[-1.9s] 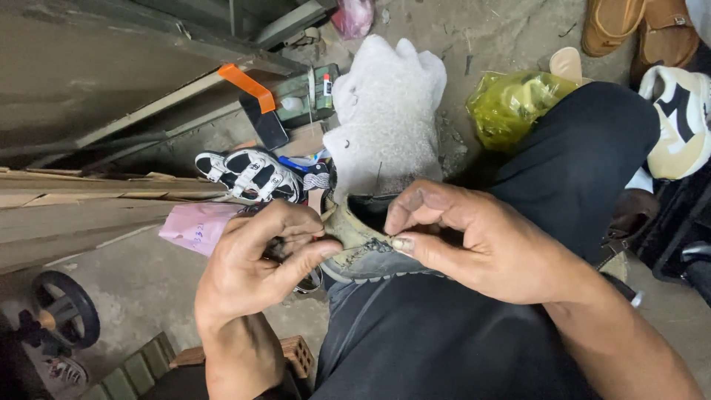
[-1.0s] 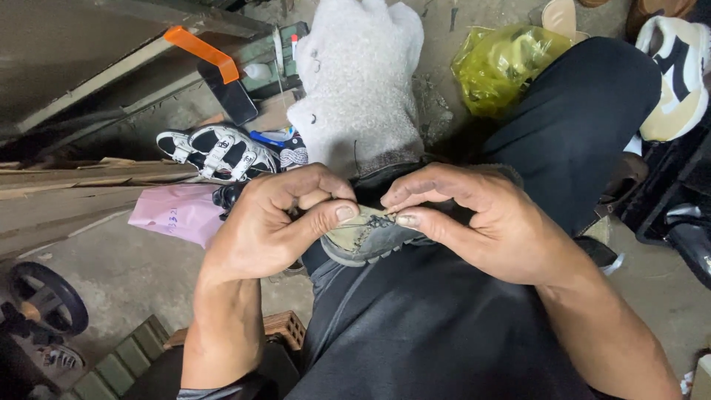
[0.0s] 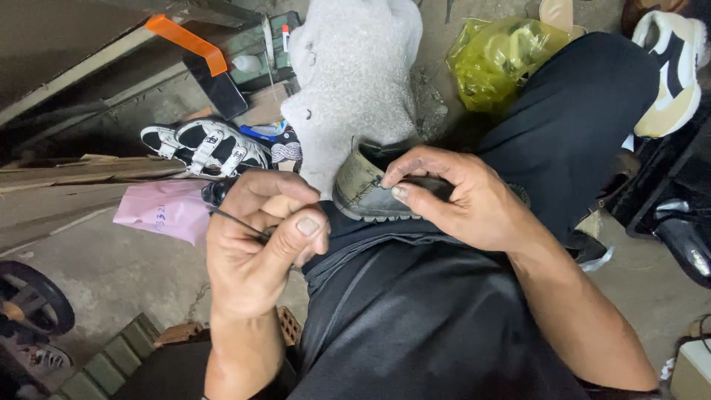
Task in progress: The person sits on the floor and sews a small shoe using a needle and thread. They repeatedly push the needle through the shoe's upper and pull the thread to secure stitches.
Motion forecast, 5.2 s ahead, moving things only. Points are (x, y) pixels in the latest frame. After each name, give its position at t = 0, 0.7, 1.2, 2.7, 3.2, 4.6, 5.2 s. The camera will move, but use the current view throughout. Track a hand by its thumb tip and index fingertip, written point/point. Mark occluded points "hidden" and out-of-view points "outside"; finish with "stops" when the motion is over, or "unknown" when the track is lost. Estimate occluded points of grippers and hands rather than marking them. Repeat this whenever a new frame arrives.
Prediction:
worn dark grey loafer: (398, 189) (396, 186) (398, 185) (406, 194) (414, 193) (420, 193) (417, 186)
wooden-handled sewing awl: (256, 232) (331, 236) (323, 201) (345, 233) (306, 214) (334, 222) (334, 215)
black sewing thread: (347, 199) (371, 189) (385, 183) hidden hidden (393, 219) (379, 200)
left hand: (314, 216)/(309, 197) (353, 229)/(345, 213) (308, 231)/(320, 195) (355, 250)/(366, 216) (325, 222)/(324, 196) (317, 248)/(329, 218) (317, 246)/(329, 216)
right hand: (396, 190)/(385, 185) (402, 180)/(393, 179) (418, 211)/(409, 204) (402, 205)/(398, 203) (410, 201)/(392, 192) (388, 226)/(390, 194) (399, 202)/(390, 186)

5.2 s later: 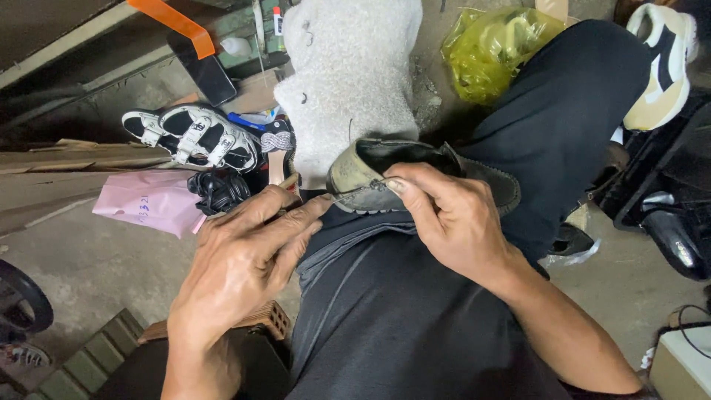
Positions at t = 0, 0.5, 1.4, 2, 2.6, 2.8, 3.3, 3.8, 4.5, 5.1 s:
worn dark grey loafer: (418, 170) (420, 176) (427, 176) (427, 174) (428, 173) (430, 173) (431, 174) (429, 176) (403, 174) (415, 184)
wooden-handled sewing awl: (331, 199) (335, 198) hidden hidden hidden hidden hidden hidden (334, 199) (336, 182)
black sewing thread: (378, 184) (383, 192) (396, 206) (376, 197) (375, 200) (375, 200) (378, 201) (375, 205) (377, 213) (378, 220)
left hand: (313, 231)/(326, 199) (317, 234)/(330, 201) (305, 225)/(354, 189) (328, 197)/(357, 192) (338, 200)/(359, 194) (335, 198)/(359, 195) (338, 202)/(362, 194) (335, 204)/(357, 199) (355, 208)/(367, 168) (357, 189)/(354, 184)
right hand: (399, 186)/(389, 170) (402, 202)/(396, 190) (386, 213)/(387, 181) (391, 200)/(384, 189) (393, 200)/(379, 187) (396, 201)/(379, 187) (398, 199)/(381, 188) (391, 202)/(378, 195) (398, 209)/(393, 196) (384, 263)/(385, 250)

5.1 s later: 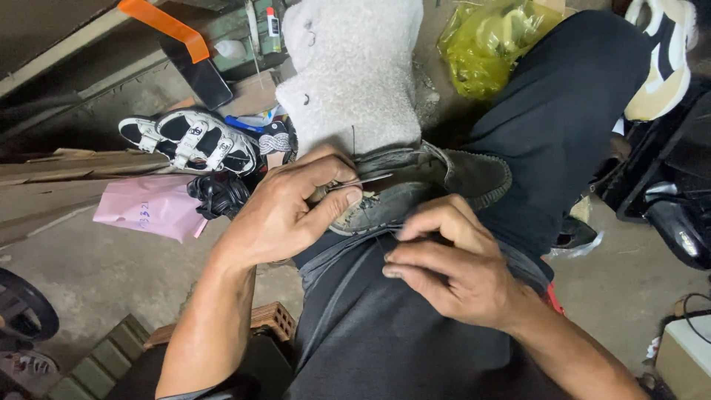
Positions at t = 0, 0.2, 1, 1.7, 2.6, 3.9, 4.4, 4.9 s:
worn dark grey loafer: (417, 187) (417, 189) (414, 183) (411, 186) (413, 187) (392, 204) stops
wooden-handled sewing awl: (336, 187) (337, 188) (324, 193) (332, 225) hidden hidden hidden (359, 191)
black sewing thread: (380, 224) (375, 225) (385, 208) (375, 210) (373, 213) (371, 206) (367, 189) (369, 190)
left hand: (357, 194)/(355, 188) (356, 193)/(357, 192) (355, 201)/(358, 175) (304, 262)/(330, 227) (310, 241)/(344, 207) (332, 210)/(351, 200) (333, 192)/(351, 186) (347, 192)/(347, 189)
right hand: (387, 268)/(388, 255) (416, 272)/(406, 273) (411, 224)/(405, 207) (389, 216)/(388, 206) (390, 222)/(386, 213) (383, 205)/(365, 215) (379, 190)/(361, 191) (381, 195)/(361, 193)

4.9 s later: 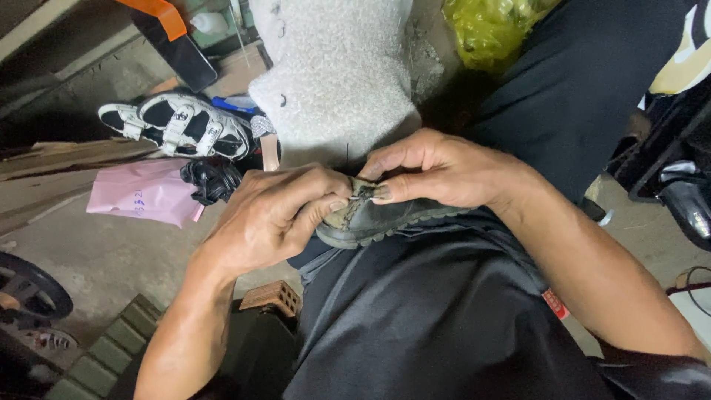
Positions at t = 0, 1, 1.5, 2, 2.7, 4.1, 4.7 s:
worn dark grey loafer: (394, 209) (406, 194) (413, 199) (419, 190) (417, 189) (432, 174) (434, 187)
wooden-handled sewing awl: (353, 199) (339, 207) (340, 206) (338, 215) (343, 215) (331, 215) (329, 220)
black sewing thread: (366, 193) (367, 206) (402, 210) (376, 205) (374, 203) (362, 206) (353, 212)
left hand: (340, 202)/(341, 197) (324, 207)/(323, 216) (326, 210)/(319, 222) (331, 222)/(318, 223) (335, 216)/(324, 222) (347, 220)/(305, 226) (292, 215)/(313, 231)
right hand: (378, 200)/(357, 196) (388, 255)/(377, 245) (403, 296)/(383, 293) (400, 220)/(388, 211) (400, 225)/(386, 183) (372, 210)/(353, 181) (382, 217)/(357, 201)

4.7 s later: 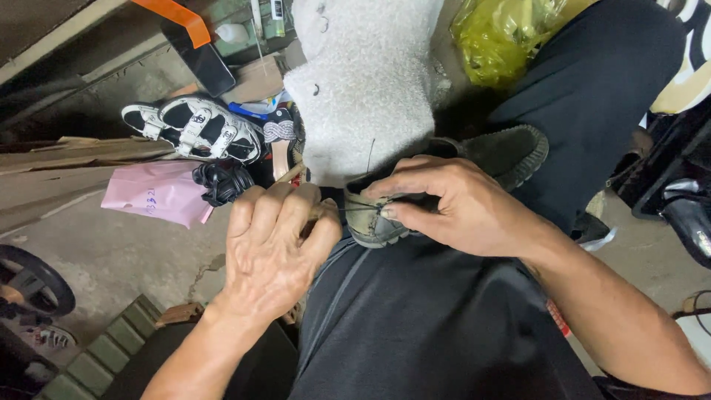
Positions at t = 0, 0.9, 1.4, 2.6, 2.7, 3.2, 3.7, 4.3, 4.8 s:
worn dark grey loafer: (439, 183) (437, 182) (440, 183) (436, 188) (434, 186) (437, 187) (446, 183) (348, 130) (357, 130)
wooden-handled sewing awl: (338, 210) (331, 221) (329, 226) (41, 186) (83, 178) (306, 181) (270, 185) hidden hidden
black sewing thread: (360, 206) (355, 214) (355, 219) (328, 143) (328, 143) (332, 140) (341, 192) (390, 260) (448, 341)
left hand: (302, 204)/(322, 219) (297, 219)/(313, 223) (286, 235)/(306, 243) (12, 187)/(19, 143) (80, 189)/(70, 162) (347, 171)/(348, 168) (310, 165)/(315, 165) (538, 171)/(596, 189) (406, 307)/(419, 261)
right hand: (388, 210)/(364, 194) (393, 207)/(370, 195) (394, 210)/(371, 196) (383, 212)/(361, 190) (394, 218)/(363, 190) (397, 206)/(372, 179) (400, 213)/(393, 203) (365, 135)/(382, 130) (404, 135)/(402, 126)

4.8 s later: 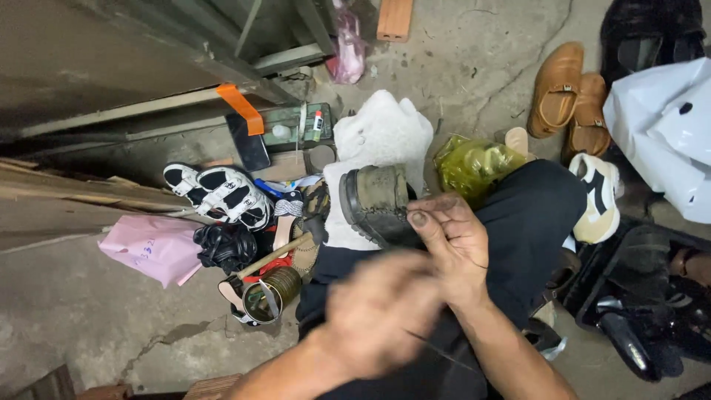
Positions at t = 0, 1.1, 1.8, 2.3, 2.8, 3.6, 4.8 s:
worn dark grey loafer: (383, 207) (381, 242) (428, 276) (438, 270) (443, 271) (441, 230) (443, 228)
wooden-handled sewing awl: hidden (320, 276) (330, 251) (359, 262) (359, 242) (327, 197) (384, 219)
black sewing thread: (447, 351) (441, 238) (427, 223) (466, 245) (429, 219) (379, 183) (382, 188)
left hand: (423, 313)/(433, 283) (350, 287)/(340, 245) (362, 250)/(365, 228) (384, 273)/(388, 253) (381, 255)/(390, 248) (355, 201)/(352, 197) (366, 242)/(384, 223)
right hand: (415, 214)/(414, 209) (400, 249)/(386, 258) (404, 236)/(393, 235) (425, 256)/(422, 249) (425, 271)/(410, 262) (422, 224)/(411, 213) (424, 226)/(411, 211)

